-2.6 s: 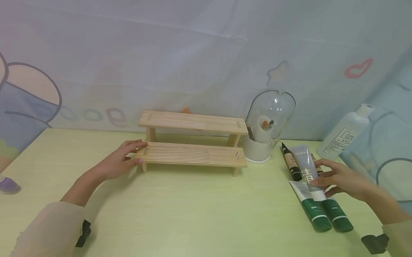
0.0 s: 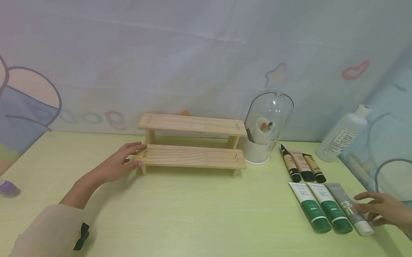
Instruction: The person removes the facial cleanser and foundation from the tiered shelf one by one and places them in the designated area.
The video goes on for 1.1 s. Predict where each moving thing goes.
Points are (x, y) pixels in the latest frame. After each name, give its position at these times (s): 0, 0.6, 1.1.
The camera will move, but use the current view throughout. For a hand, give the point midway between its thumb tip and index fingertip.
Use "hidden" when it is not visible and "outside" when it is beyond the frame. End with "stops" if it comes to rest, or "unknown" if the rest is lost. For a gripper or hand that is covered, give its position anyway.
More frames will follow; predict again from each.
right hand: (343, 197) (307, 171) (267, 158)

